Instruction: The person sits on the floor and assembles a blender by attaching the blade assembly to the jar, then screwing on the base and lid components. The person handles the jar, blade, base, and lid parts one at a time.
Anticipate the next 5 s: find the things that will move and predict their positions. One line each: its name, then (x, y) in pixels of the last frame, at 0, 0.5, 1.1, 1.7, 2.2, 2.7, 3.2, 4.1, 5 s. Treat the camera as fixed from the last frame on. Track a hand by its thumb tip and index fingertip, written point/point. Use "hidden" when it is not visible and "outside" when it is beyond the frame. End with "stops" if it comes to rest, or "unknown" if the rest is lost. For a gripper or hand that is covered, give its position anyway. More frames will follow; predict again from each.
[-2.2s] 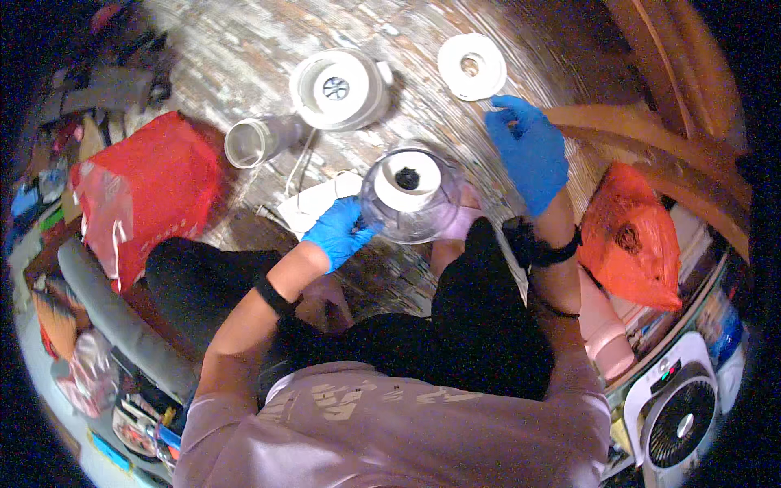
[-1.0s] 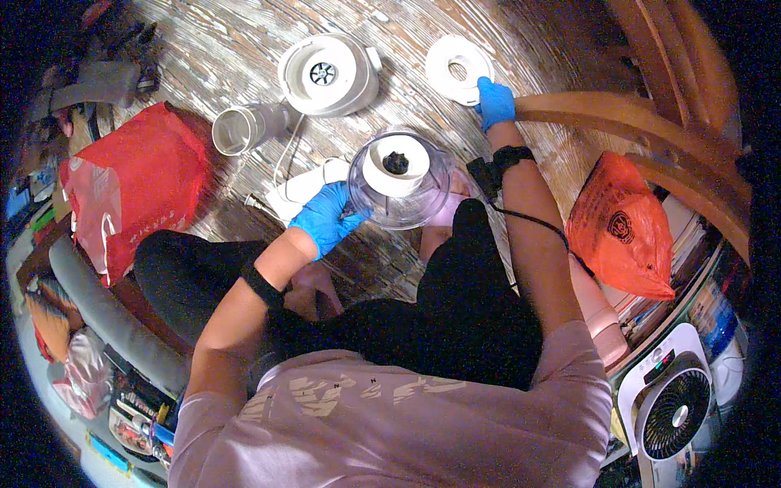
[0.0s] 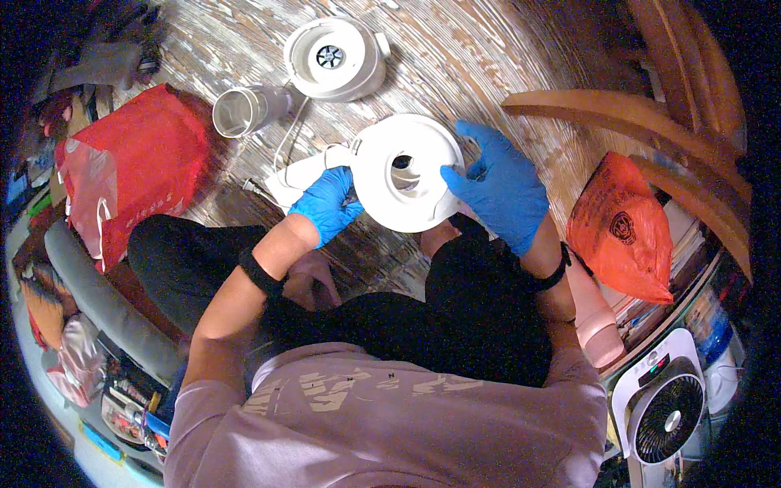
white round blender lid: (406, 173) (417, 176) (468, 174) (541, 156) (536, 134) (503, 114) (476, 100) (474, 78) (384, 150)
clear blender jar with handle: (400, 181) (383, 181) (409, 173) (409, 173) (405, 171) (376, 163) (377, 157) stops
white blade assembly with black coupler: (402, 162) (402, 162) (402, 162) (402, 162) (402, 162) (402, 162) (402, 162) (388, 140) (251, 159)
left hand: (363, 201)/(369, 172) (376, 201)/(371, 181) (340, 222)/(331, 170) (291, 241)/(285, 200) (373, 218)/(370, 181) (348, 196)/(346, 181) (353, 195)/(346, 174) (363, 187)/(380, 149) (250, 197)/(224, 163)
right hand: (442, 176)/(461, 128) (442, 170)/(452, 125) (478, 165)/(483, 125) (522, 156)/(517, 131) (517, 137)/(511, 120) (516, 121)/(501, 113) (502, 114)/(527, 93) (502, 86)/(509, 71) (405, 149)/(419, 101)

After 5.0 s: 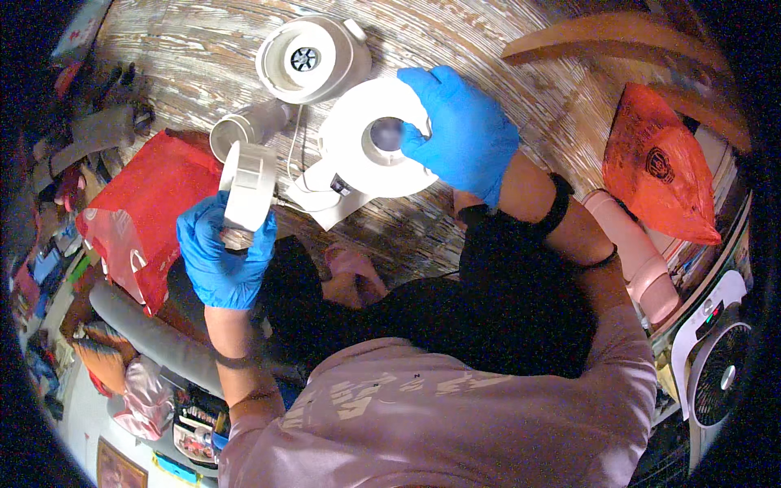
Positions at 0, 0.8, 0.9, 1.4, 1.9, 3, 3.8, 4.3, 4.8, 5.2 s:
white blade assembly with black coupler: (246, 185) (277, 179) (279, 176) (274, 171) (311, 141) hidden hidden hidden hidden hidden
left hand: (263, 218)/(226, 195) (287, 207)/(254, 185) (289, 204)/(255, 186) (289, 197)/(259, 179) (327, 169)/(318, 154) (384, 171)/(310, 86) (417, 186)/(363, 83) (425, 180)/(343, 87) (421, 184)/(358, 77) (418, 184)/(338, 78)
right hand: (401, 131)/(402, 77) (411, 134)/(402, 66) (414, 139)/(416, 63) (435, 119)/(439, 72) (435, 113)/(434, 71) (423, 111)/(425, 103) (407, 163)/(380, 88) (400, 160)/(386, 84) (395, 155)/(380, 89) (398, 153)/(388, 89)

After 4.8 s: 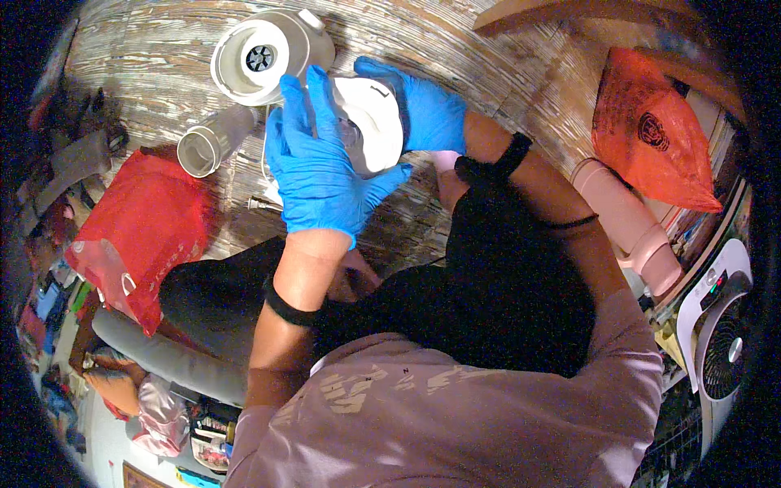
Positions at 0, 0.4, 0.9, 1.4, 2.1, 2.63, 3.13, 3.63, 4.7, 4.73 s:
white round blender lid: (349, 129) (348, 124) (349, 119) (352, 123) (333, 121) stops
small clear lid cap: hidden hidden hidden hidden (421, 93) (401, 111) (352, 125) (349, 121) (342, 120) (342, 120)
left hand: (396, 173)/(309, 70) (394, 173)/(291, 74) (380, 170)/(321, 57) (368, 174)/(348, 60) (308, 166)/(282, 126) (317, 165)/(286, 128) (327, 164)/(302, 133) (330, 164)/(302, 134) stops
right hand: (367, 144)/(343, 78) (370, 143)/(352, 77) (360, 146)/(342, 71) (367, 148)/(346, 61) (418, 94)/(415, 79) (422, 105)/(393, 84) (351, 128)/(343, 95) (347, 124)/(343, 87) (425, 16)/outside (425, 21)/outside

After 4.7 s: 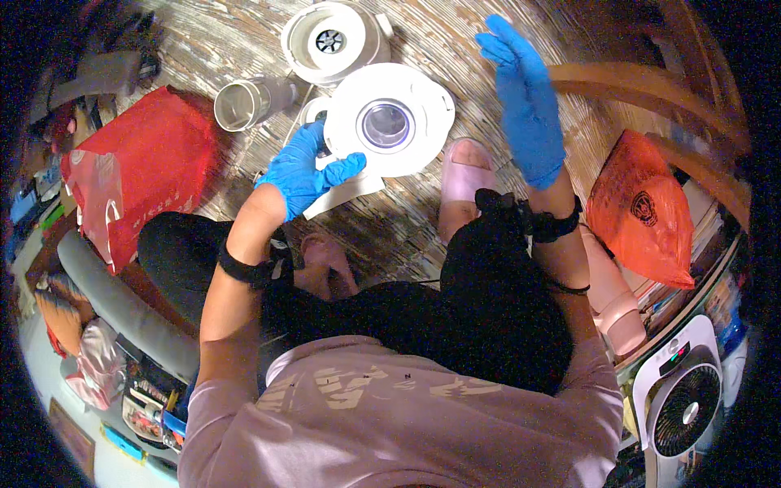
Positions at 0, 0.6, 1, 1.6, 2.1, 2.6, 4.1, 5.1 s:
white round blender lid: (388, 120) (388, 120) (388, 120) (398, 119) (428, 141) (524, 167) (481, 108) (490, 95)
white blade assembly with black coupler: (317, 115) (317, 115) (317, 115) (317, 115) (317, 115) hidden (392, 148) (409, 120)
small clear lid cap: (384, 123) (375, 130) (387, 135) (470, 114) hidden hidden hidden (529, 156)
left hand: (365, 163)/(345, 121) (406, 176)/(337, 57) (405, 165)/(347, 65) (416, 177)/(380, 59) (436, 186)/(424, 79) (368, 168)/(356, 109) (386, 172)/(385, 66) (391, 146)/(399, 86)
right hand: (495, 64)/(488, 22) (367, 145)/(373, 86) (365, 169)/(358, 109) (497, 87)/(469, 76) (495, 165)/(475, 131) (562, 204)/(568, 177) (494, 123)/(504, 129) (517, 119)/(506, 114)

